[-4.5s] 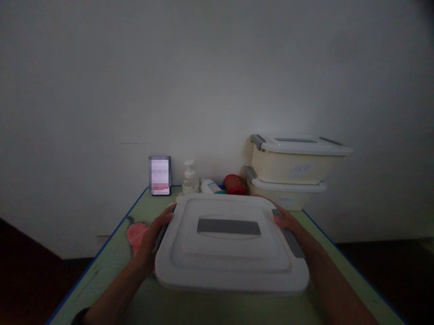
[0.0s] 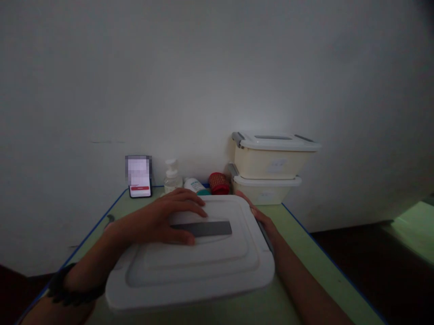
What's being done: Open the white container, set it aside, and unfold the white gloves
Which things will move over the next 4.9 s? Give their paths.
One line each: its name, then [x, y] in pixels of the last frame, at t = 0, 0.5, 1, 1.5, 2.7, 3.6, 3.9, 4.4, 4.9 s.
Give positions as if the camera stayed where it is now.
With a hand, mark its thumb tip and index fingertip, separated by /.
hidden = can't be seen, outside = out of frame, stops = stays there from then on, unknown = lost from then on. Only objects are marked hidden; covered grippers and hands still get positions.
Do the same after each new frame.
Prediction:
white container lid with gray handle: [195, 246] [194, 244] [187, 250] [177, 257] [290, 239] [296, 263] stops
white plastic container: [197, 302] [195, 304] [186, 307] [175, 316] [184, 252] [183, 254] [203, 242] [273, 219] [291, 220]
left hand: [193, 242]/[205, 220] [190, 230]/[201, 208] [167, 206]/[178, 199] [170, 200]/[177, 197] [178, 206]/[178, 200] [179, 208]/[180, 207] [181, 189]/[184, 191] [214, 200]/[218, 197] [238, 199]/[241, 197]
right hand: [249, 211]/[237, 193] [248, 210]/[236, 194] [206, 223]/[200, 214] [168, 216]/[192, 219] [273, 221]/[282, 227] [240, 212]/[235, 214] [262, 189]/[251, 195] [310, 183]/[299, 190] [318, 194]/[307, 191]

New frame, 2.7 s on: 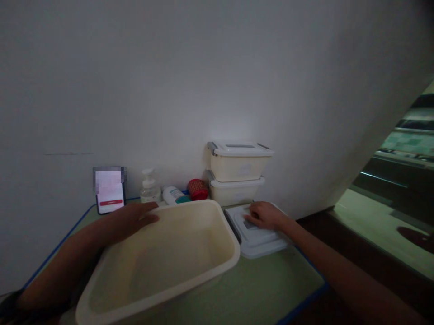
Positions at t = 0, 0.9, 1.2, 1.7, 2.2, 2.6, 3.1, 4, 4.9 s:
white container lid with gray handle: [258, 229] [263, 248] stops
white plastic container: [166, 257] [166, 257] [185, 240] [241, 212] [256, 213] stops
left hand: [158, 215]/[158, 210] [159, 216]/[159, 216] [161, 196]/[163, 200] [192, 204]/[196, 201] [215, 201]/[218, 199] [213, 199]/[213, 202] [166, 227]/[165, 230] [138, 239]/[139, 223] [142, 241]/[144, 223]
right hand: [245, 217]/[252, 221] [216, 211]/[213, 215] [232, 190]/[224, 195] [268, 181]/[261, 188] [275, 190]/[268, 188] [274, 183]/[270, 184] [209, 210]/[203, 205] [174, 246]/[165, 243] [175, 244]/[163, 244]

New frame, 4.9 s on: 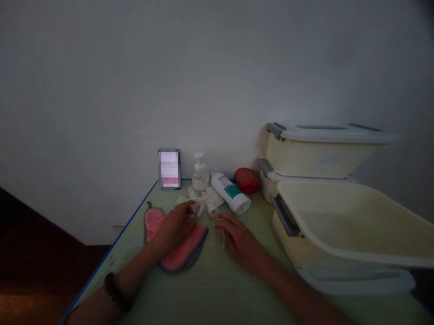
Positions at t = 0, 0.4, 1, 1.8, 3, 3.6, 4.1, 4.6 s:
white rubber glove: [194, 200] [193, 204] [193, 215] [212, 226] [220, 223] [218, 251] [232, 264] [211, 238]
left hand: [194, 219]/[195, 203] [195, 220]/[197, 215] [184, 208]/[182, 208] [203, 231]/[209, 222] [191, 213]/[192, 205] [181, 210]/[185, 205] [209, 244]/[215, 235] [191, 224]/[191, 227]
right hand: [226, 233]/[214, 229] [227, 233]/[213, 229] [229, 231]/[216, 220] [221, 232]/[215, 232] [224, 230]/[227, 212] [224, 232]/[217, 240] [220, 241]/[219, 249] [228, 234]/[230, 224]

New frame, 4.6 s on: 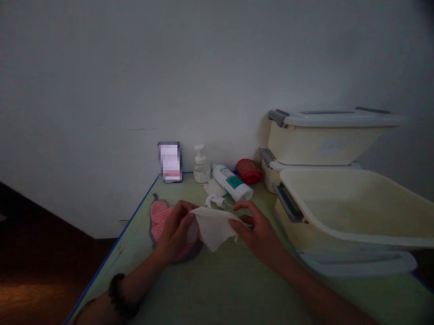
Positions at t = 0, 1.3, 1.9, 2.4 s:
white rubber glove: [214, 227] [214, 247] [226, 260] [225, 261]
left hand: [193, 214]/[194, 217] [211, 225]/[205, 225] [212, 230]/[212, 222] [214, 224]/[211, 226]
right hand: [231, 223]/[232, 214] [239, 214]/[239, 202] [226, 229]/[234, 214] [227, 225]/[231, 211]

